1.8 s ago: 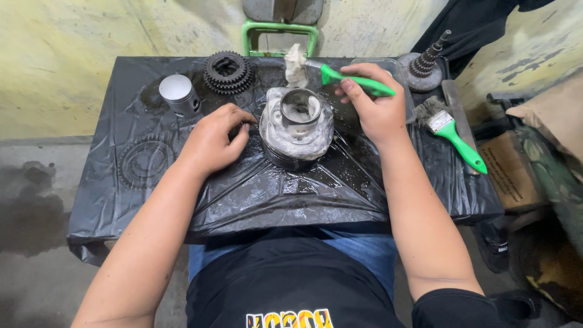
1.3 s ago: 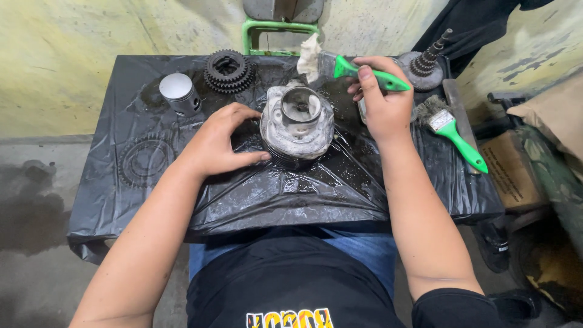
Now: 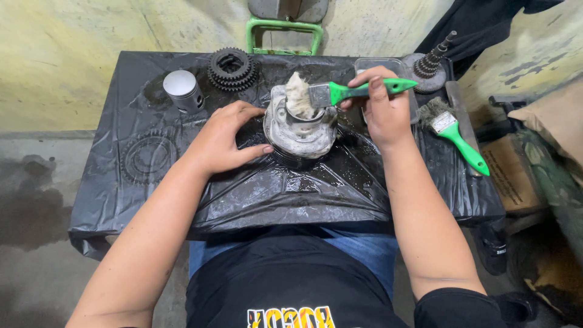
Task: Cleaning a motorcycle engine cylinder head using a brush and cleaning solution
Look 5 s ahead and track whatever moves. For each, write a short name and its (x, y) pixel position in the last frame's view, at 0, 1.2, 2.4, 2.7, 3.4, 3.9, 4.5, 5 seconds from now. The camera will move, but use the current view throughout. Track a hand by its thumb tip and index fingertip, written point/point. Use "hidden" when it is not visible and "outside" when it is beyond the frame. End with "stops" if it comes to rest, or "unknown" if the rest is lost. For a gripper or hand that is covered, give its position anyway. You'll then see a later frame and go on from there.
green-handled brush with foamy bristles: (349, 92) (348, 65) (330, 67) (358, 84) (356, 85) (390, 65) (398, 89) (381, 92)
left hand: (270, 150)/(265, 112) (273, 155)/(268, 112) (299, 168)/(267, 88) (273, 150)/(245, 73) (277, 148)/(254, 80) (264, 136)/(254, 84) (266, 138)/(257, 88) (265, 136)/(257, 89)
right hand: (380, 75)/(355, 84) (356, 70)/(347, 67) (334, 68)/(328, 70) (365, 68)/(354, 82) (364, 69)/(352, 88) (395, 56)/(397, 59) (407, 67)/(398, 82) (387, 78)/(382, 90)

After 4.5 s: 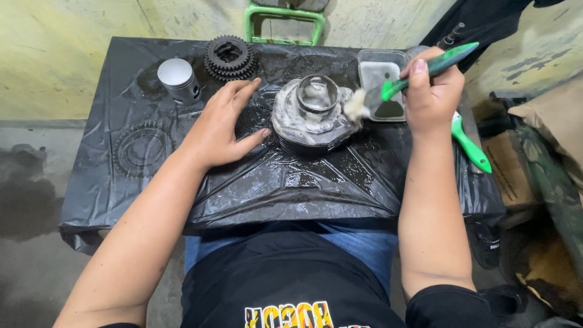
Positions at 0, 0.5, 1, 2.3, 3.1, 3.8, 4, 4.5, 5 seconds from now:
green-handled brush with foamy bristles: (405, 83) (388, 86) (378, 93) (385, 83) (394, 84) (385, 99) (386, 88) (362, 117) (383, 83)
right hand: (416, 60)/(405, 76) (395, 71)/(389, 84) (384, 75)/(383, 93) (393, 64)/(378, 79) (387, 68)/(378, 86) (378, 75)/(367, 96) (382, 66)/(375, 88) (349, 99)/(345, 122) (375, 66)/(370, 78)

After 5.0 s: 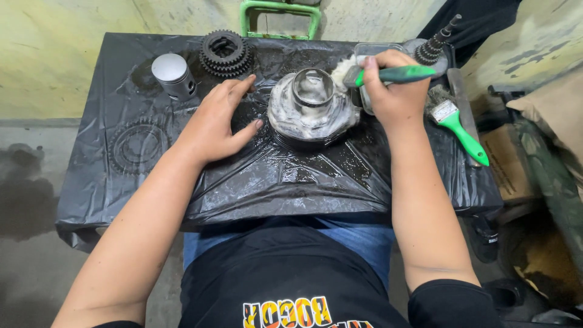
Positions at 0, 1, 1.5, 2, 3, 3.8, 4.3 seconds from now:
green-handled brush with foamy bristles: (378, 76) (399, 83) (385, 83) (393, 84) (399, 76) (395, 89) (390, 81)
right hand: (370, 58)/(365, 71) (390, 61)/(382, 87) (376, 61)/(390, 88) (383, 64)/(379, 87) (395, 53)/(392, 81) (384, 67)/(377, 90) (384, 60)/(374, 90)

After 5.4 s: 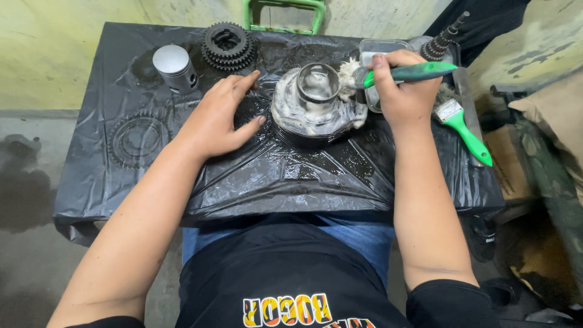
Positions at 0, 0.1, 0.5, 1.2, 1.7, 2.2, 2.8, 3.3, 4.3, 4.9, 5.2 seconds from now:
green-handled brush with foamy bristles: (392, 76) (396, 78) (390, 75) (400, 77) (399, 75) (397, 76) (394, 75) (390, 84) (384, 89) (383, 91) (374, 76)
right hand: (379, 55)/(370, 66) (385, 57)/(372, 76) (374, 54)/(372, 65) (392, 49)/(377, 75) (388, 55)/(374, 77) (385, 55)/(373, 80) (383, 54)/(378, 78) (380, 61)/(369, 86) (375, 68)/(362, 95) (375, 68)/(359, 95) (367, 56)/(361, 71)

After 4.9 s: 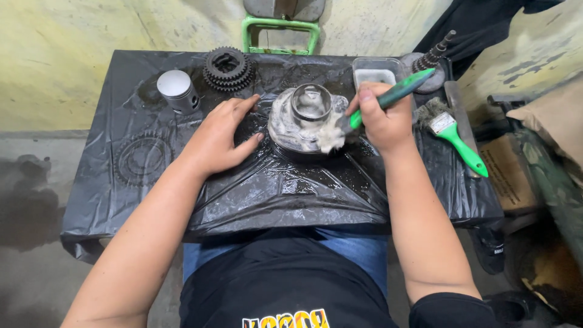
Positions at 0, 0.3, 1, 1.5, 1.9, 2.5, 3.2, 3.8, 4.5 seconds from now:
green-handled brush with foamy bristles: (372, 110) (363, 97) (377, 98) (380, 94) (385, 91) (375, 108) (375, 115) (382, 96) (372, 114)
right hand: (363, 89)/(350, 115) (355, 79)/(350, 92) (367, 74)/(357, 94) (371, 73)/(360, 94) (376, 72)/(362, 93) (367, 81)/(354, 110) (364, 90)/(356, 117) (375, 74)/(359, 98) (363, 87)/(350, 118)

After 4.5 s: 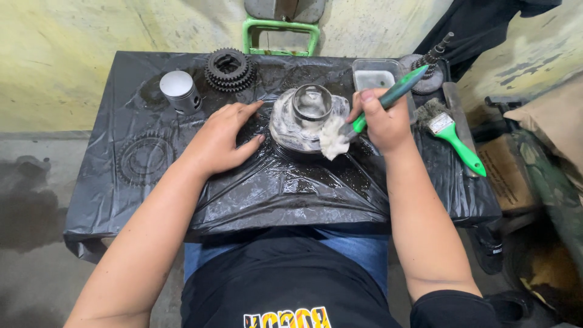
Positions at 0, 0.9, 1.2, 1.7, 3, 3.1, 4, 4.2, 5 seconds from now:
green-handled brush with foamy bristles: (372, 114) (382, 101) (367, 119) (379, 92) (393, 92) (399, 90) (399, 81) (375, 93) (365, 93)
right hand: (363, 88)/(350, 118) (374, 80)/(359, 104) (359, 95)/(349, 125) (369, 72)/(358, 88) (393, 65)/(375, 92) (410, 61)/(383, 86) (411, 62)/(394, 79) (380, 74)/(371, 92) (357, 90)/(358, 81)

